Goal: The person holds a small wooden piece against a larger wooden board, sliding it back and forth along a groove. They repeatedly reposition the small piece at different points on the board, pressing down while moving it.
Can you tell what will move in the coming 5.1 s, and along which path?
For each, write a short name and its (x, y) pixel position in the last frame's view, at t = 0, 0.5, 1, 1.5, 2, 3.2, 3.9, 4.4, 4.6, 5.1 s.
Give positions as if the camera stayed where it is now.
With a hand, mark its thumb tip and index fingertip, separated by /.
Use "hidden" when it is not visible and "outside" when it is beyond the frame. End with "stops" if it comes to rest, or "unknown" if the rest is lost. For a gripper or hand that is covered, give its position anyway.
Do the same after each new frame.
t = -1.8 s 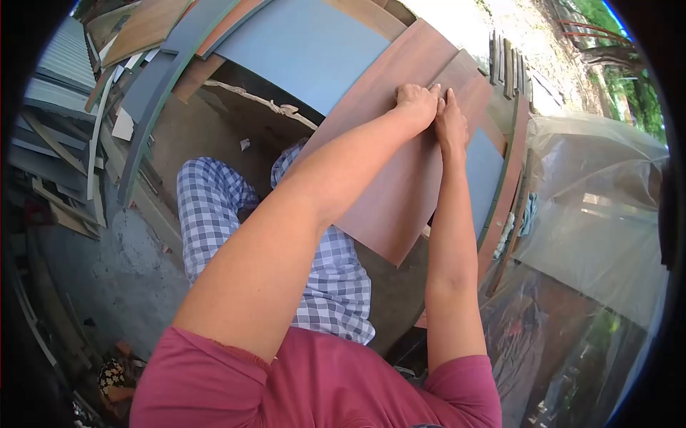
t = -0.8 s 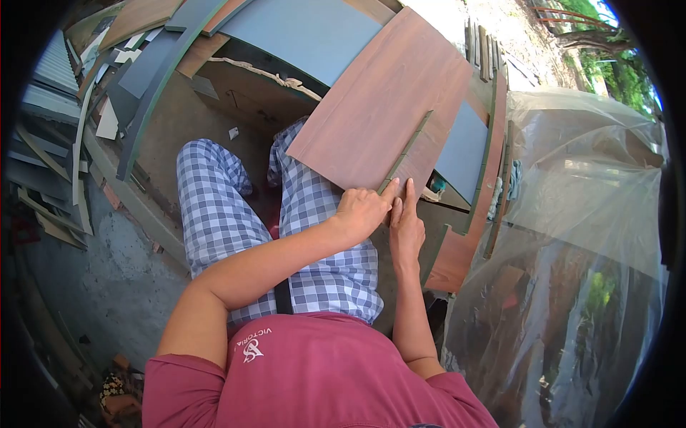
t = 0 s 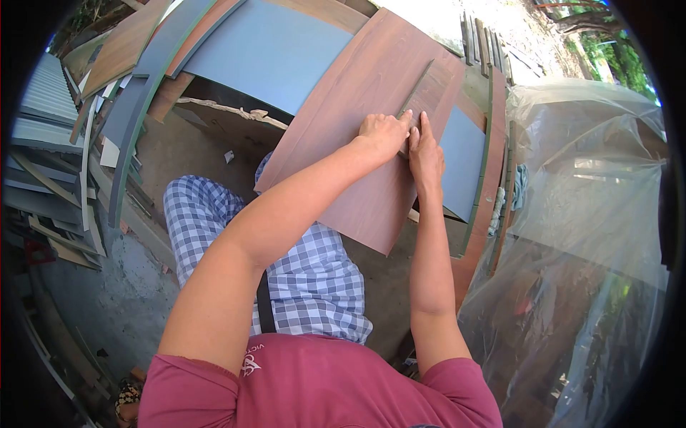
small wooden strip: (424, 101) (440, 77) (433, 137) (400, 202) (443, 134) (427, 63) (386, 168) (384, 108) (396, 79) (405, 48)
left hand: (407, 135)/(407, 112) (425, 100)/(426, 84) (410, 175)/(414, 148) (365, 245)/(373, 216) (416, 166)/(424, 143) (415, 91)/(415, 74) (363, 230)/(364, 196) (365, 155)/(366, 128) (381, 114)/(381, 94) (394, 76)/(391, 59)
right hand: (416, 131)/(427, 116) (433, 97)/(442, 89) (420, 167)/(434, 153) (379, 239)/(401, 220) (429, 162)/(442, 151) (426, 86)/(431, 75) (380, 216)/(389, 192) (380, 148)/(387, 127) (394, 112)/(400, 96) (406, 74)/(410, 62)

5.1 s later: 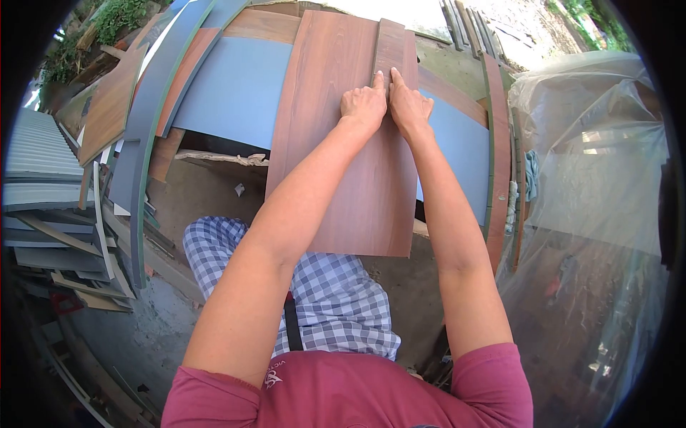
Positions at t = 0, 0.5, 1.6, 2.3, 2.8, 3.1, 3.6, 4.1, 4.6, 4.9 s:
small wooden strip: (389, 59) (383, 111) (371, 77) (381, 59) (363, 178) (335, 181) (351, 85) (360, 44) (359, 84) (349, 151)
left hand: (383, 92)/(377, 73) (379, 159)/(368, 131) (363, 113)/(358, 91) (374, 86)/(369, 69) (349, 230)/(344, 197) (322, 237)/(317, 204) (343, 122)/(337, 98) (355, 71)/(349, 54) (354, 121)/(346, 97) (341, 200)/(336, 169)
right hand: (395, 87)/(397, 72) (389, 149)/(393, 127) (373, 116)/(378, 92) (387, 88)/(388, 70) (365, 224)/(372, 197) (338, 228)/(343, 203) (353, 124)/(361, 98) (362, 70)/(367, 54) (364, 122)/(369, 97) (354, 199)/(361, 168)

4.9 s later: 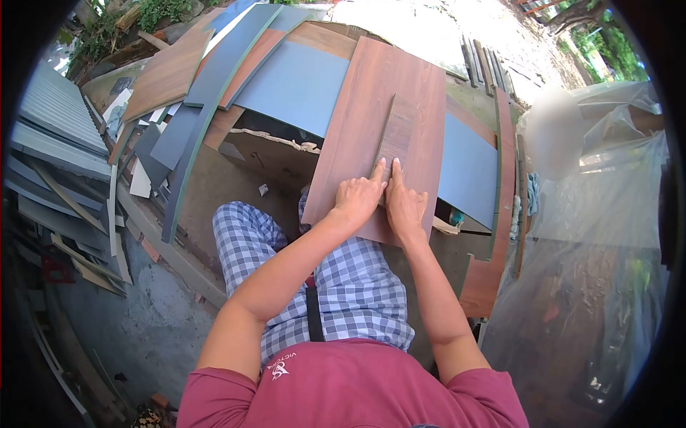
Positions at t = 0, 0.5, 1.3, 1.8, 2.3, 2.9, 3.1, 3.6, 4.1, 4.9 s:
small wooden strip: (393, 147) (367, 153) (386, 67) (388, 76) (374, 159) (345, 130) (354, 101) (368, 56) (374, 70) (362, 158)
left hand: (384, 185)/(382, 160) (355, 195)/(352, 168) (380, 90)/(376, 76) (380, 102)/(376, 86) (359, 200)/(357, 174) (334, 169)/(331, 145) (341, 134)/(339, 114) (362, 76)/(359, 64) (367, 95)/(364, 81) (347, 201)/(346, 174)
right hand: (392, 187)/(400, 163) (367, 197)/(373, 172) (387, 90)/(391, 77) (388, 103)/(390, 89) (372, 201)/(379, 175) (347, 168)/(352, 145) (352, 135)/(358, 115) (370, 75)/(373, 66) (378, 96)/(379, 82) (361, 201)/(367, 175)

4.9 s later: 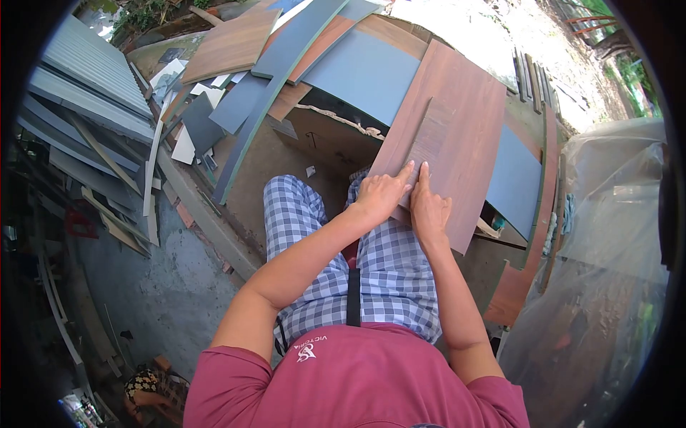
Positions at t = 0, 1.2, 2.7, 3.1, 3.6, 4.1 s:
small wooden strip: (426, 150) (458, 73) (461, 104) (471, 84) (477, 119) (462, 185)
left hand: (408, 188)/(409, 162) (450, 93)/(448, 79) (450, 131)/(448, 112) (462, 104)/(460, 89) (465, 144)/(464, 125) (439, 221)/(443, 196)
right hand: (419, 190)/(427, 167) (454, 94)/(460, 82) (454, 134)/(463, 118) (467, 105)/(472, 95) (471, 145)/(476, 132) (448, 222)/(459, 203)

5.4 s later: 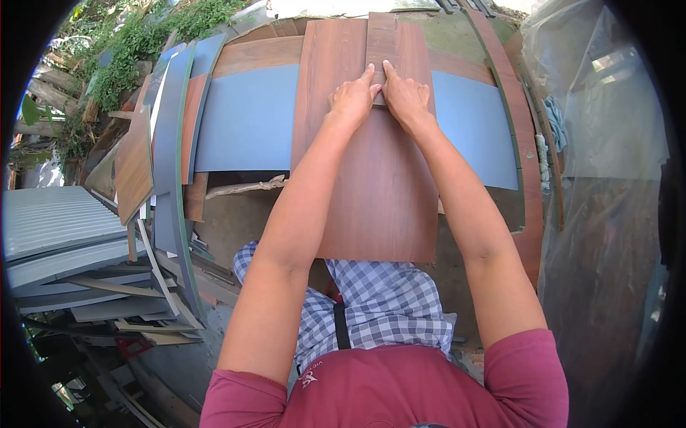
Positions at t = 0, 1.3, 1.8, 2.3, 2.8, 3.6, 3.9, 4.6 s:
small wooden strip: (381, 55) (404, 156) (405, 73) (407, 57) (429, 170) (428, 124) (433, 80) (432, 80)
left hand: (379, 89)/(371, 69) (397, 212)/(391, 180) (402, 109)/(395, 85) (402, 91)/(394, 70) (417, 224)/(414, 191) (424, 172)/(417, 142) (429, 118)/(421, 93) (426, 117)/(420, 93)
right hand: (389, 86)/(389, 65) (411, 204)/(413, 175) (414, 110)/(414, 86) (417, 90)/(414, 68) (431, 217)/(436, 189) (435, 166)/(437, 140) (438, 117)/(440, 94) (438, 116)/(439, 93)

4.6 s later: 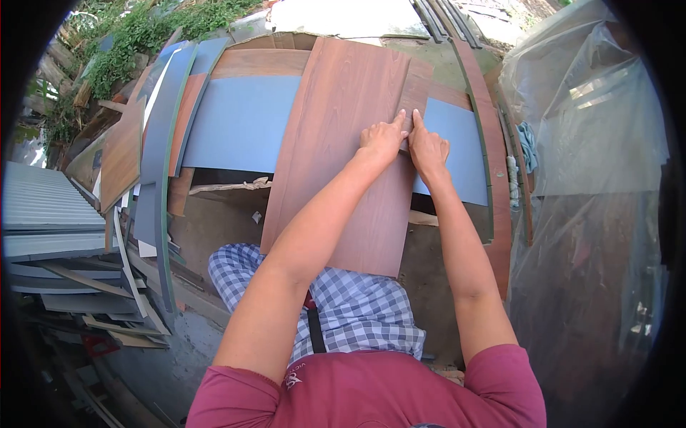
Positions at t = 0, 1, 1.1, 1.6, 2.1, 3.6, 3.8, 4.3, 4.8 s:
small wooden strip: (413, 101) (361, 150) (366, 131) (388, 77) (378, 119) (367, 68) (366, 76) (334, 168) (300, 183)
left hand: (405, 134)/(401, 111) (353, 196)/(348, 168) (361, 173)/(356, 146) (385, 106)/(379, 86) (372, 158)/(366, 133) (361, 96)/(357, 79) (359, 107)/(356, 89) (325, 211)/(322, 183) (292, 230)/(289, 201)
right hand: (416, 134)/(418, 113) (366, 187)/(371, 165) (372, 166)/(377, 145) (392, 102)/(396, 87) (381, 154)/(387, 133) (371, 91)/(375, 78) (370, 99)/(373, 86) (337, 207)/(347, 182) (304, 223)/(312, 197)

